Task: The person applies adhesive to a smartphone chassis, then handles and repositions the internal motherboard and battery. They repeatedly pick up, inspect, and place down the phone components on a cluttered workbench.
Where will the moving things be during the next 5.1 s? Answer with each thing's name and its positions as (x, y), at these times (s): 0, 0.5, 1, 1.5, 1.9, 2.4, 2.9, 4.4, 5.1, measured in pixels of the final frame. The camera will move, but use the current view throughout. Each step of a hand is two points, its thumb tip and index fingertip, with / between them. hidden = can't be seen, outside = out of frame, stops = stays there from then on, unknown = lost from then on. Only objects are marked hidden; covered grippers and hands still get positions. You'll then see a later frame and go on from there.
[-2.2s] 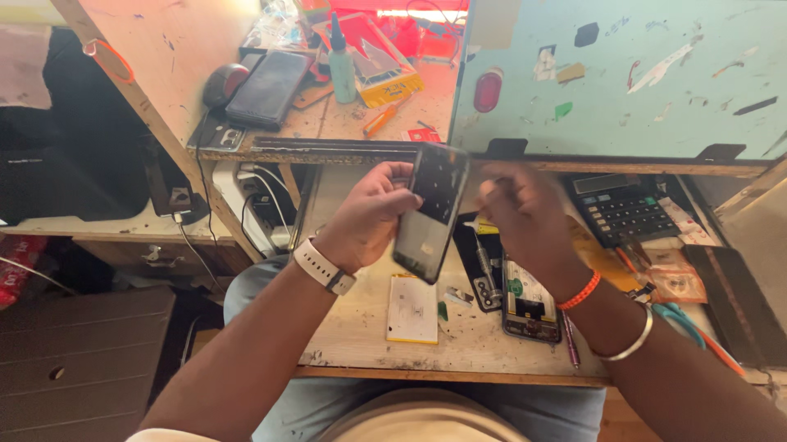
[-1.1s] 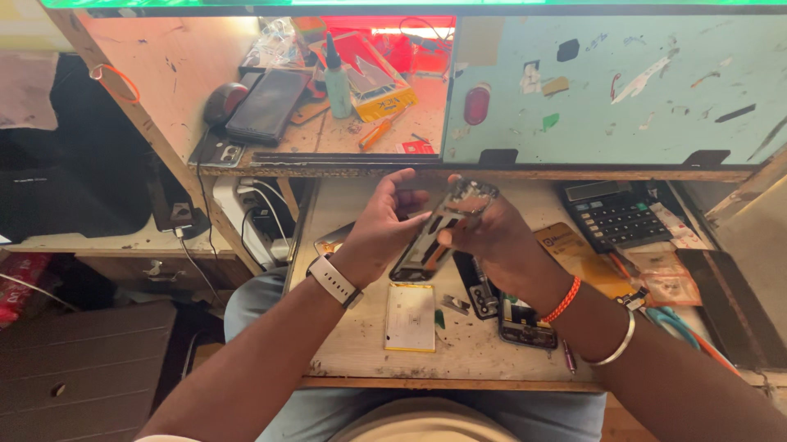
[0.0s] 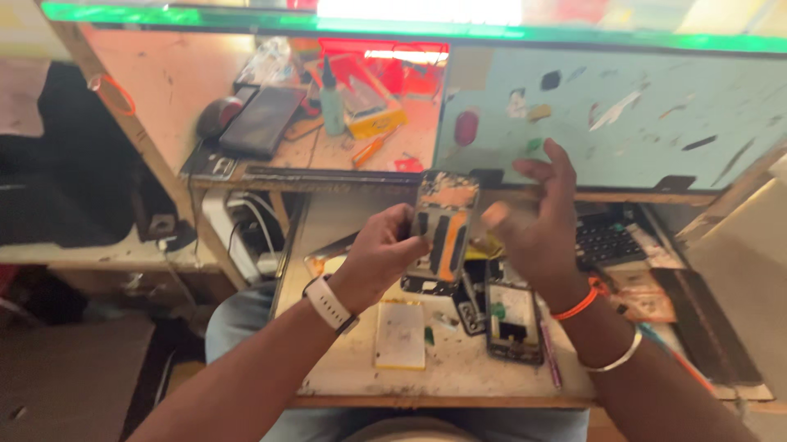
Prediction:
left hand: (435, 239)/(432, 231) (433, 236)/(445, 216) (439, 241)/(443, 227) (438, 241)/(446, 223) (433, 239)/(441, 217) (433, 238)/(442, 221) (439, 239)/(439, 231) stops
right hand: (487, 209)/(554, 141) (442, 244)/(440, 219) (447, 245)/(451, 203) (445, 248)/(444, 205) (447, 247)/(442, 209) (447, 249)/(440, 211) (444, 244)/(443, 218) (456, 237)/(460, 198) (461, 233)/(461, 193)

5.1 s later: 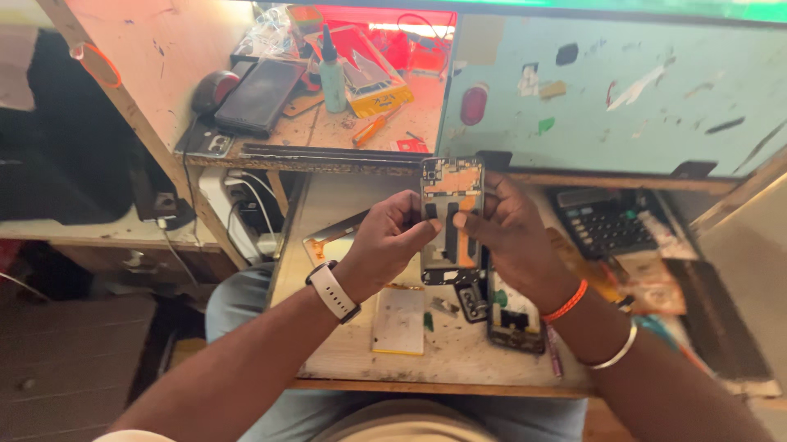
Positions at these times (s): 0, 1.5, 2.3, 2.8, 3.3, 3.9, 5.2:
smartphone chassis with screen and copper-patched back: (451, 221) (451, 220) (430, 214) (435, 215) (442, 222) stops
left hand: (439, 224)/(435, 223) (441, 230)/(446, 222) (420, 222)/(429, 213) (427, 219)/(433, 216) (434, 226)/(436, 223) (430, 222)/(429, 228) (436, 230)/(432, 229)
right hand: (459, 220)/(460, 178) (460, 217)/(467, 176) (490, 184)/(501, 188) (474, 195)/(491, 184) (446, 223)/(436, 212) stops

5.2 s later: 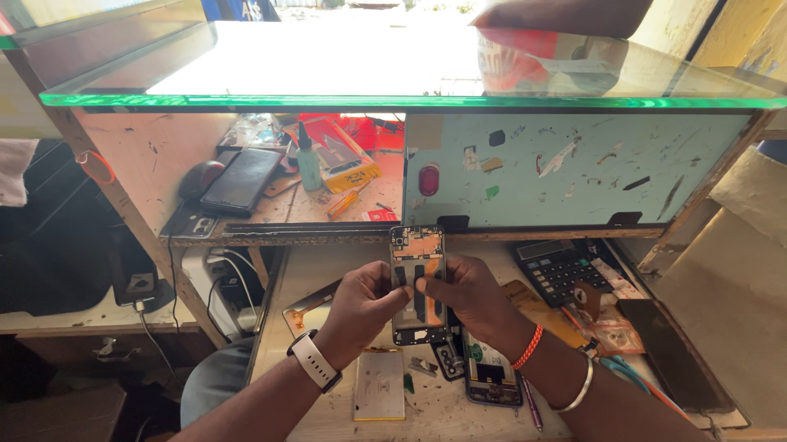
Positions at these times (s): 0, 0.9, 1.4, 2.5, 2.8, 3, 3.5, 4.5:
left hand: (411, 289)/(407, 288) (414, 292)/(420, 281) (411, 295)/(418, 286) (409, 286)/(420, 287) (412, 293)/(420, 288) (410, 289)/(416, 285) (408, 285)/(413, 285) (412, 293)/(407, 272)
right hand: (423, 283)/(416, 273) (423, 284)/(418, 248) (424, 285)/(419, 247) (424, 288)/(423, 255) (424, 289)/(421, 258) (437, 268)/(428, 247) (569, 217)/(504, 260) (424, 291)/(416, 252)

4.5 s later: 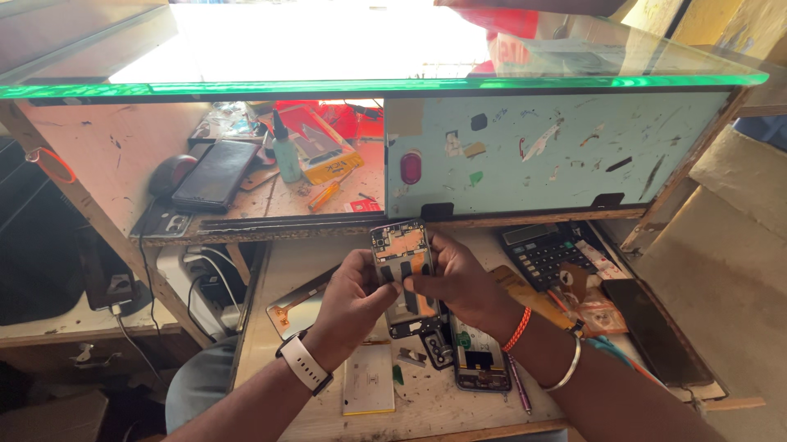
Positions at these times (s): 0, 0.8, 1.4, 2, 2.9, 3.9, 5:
left hand: (398, 283)/(391, 262) (391, 286)/(375, 246) (391, 288)/(378, 245) (400, 292)/(385, 255) (404, 295)/(384, 253) (402, 291)/(386, 252) (404, 289)/(387, 238)
right hand: (409, 280)/(400, 241) (401, 290)/(396, 247) (400, 289)/(402, 232) (403, 295)/(397, 235) (411, 299)/(407, 234) (409, 295)/(409, 230) (413, 288)/(415, 226)

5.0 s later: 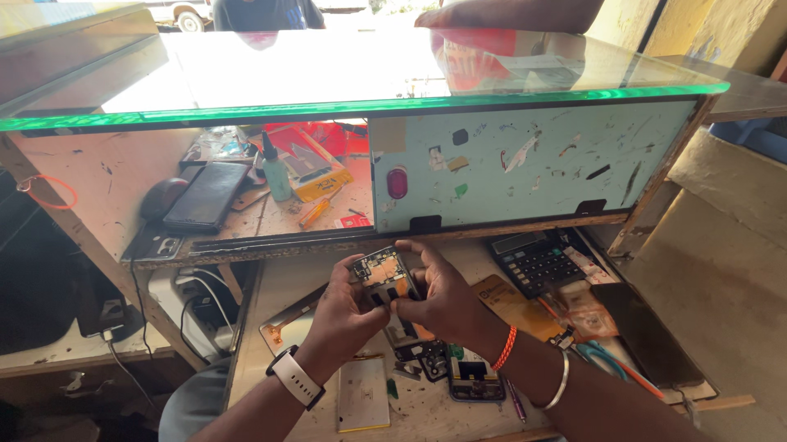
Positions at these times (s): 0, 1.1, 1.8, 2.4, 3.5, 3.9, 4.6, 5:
left hand: (387, 307)/(369, 257) (380, 311)/(363, 255) (388, 299)/(358, 253) (386, 305)/(348, 246) (370, 310)/(353, 236) (374, 315)/(358, 239) (376, 310)/(356, 236) (376, 307)/(346, 233)

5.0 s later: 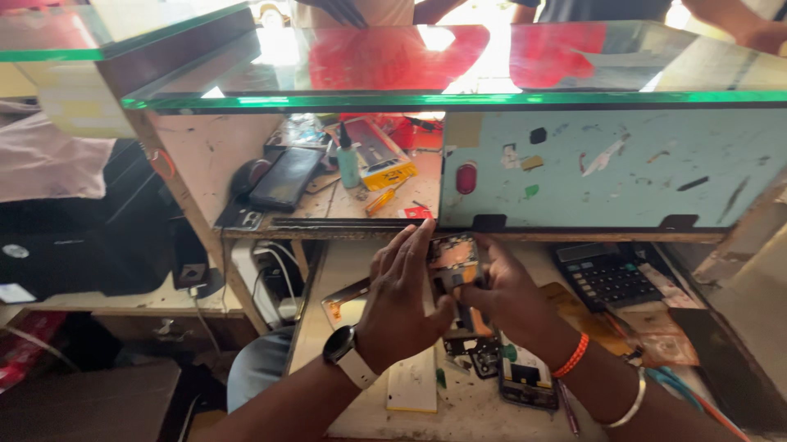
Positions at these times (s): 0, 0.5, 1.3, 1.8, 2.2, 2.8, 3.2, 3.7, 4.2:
smartphone chassis with screen and copper-patched back: (460, 290) (459, 283) (454, 268) (458, 263) (457, 267) (455, 264) (451, 265) (445, 268) (457, 266)
left hand: (443, 296)/(422, 220) (459, 304)/(398, 223) (465, 322)/(435, 263) (465, 325)/(425, 247) (469, 329)/(423, 246) (460, 323)/(427, 250) (452, 316)/(417, 245) (454, 315)/(422, 250) (461, 322)/(439, 274)
right hand: (459, 290)/(464, 235) (461, 285)/(469, 233) (455, 273)/(471, 229) (456, 271)/(469, 238) (451, 276)/(466, 239) (451, 278)/(458, 230) (457, 278)/(466, 225) (524, 229)/(461, 226) (487, 278)/(444, 239)

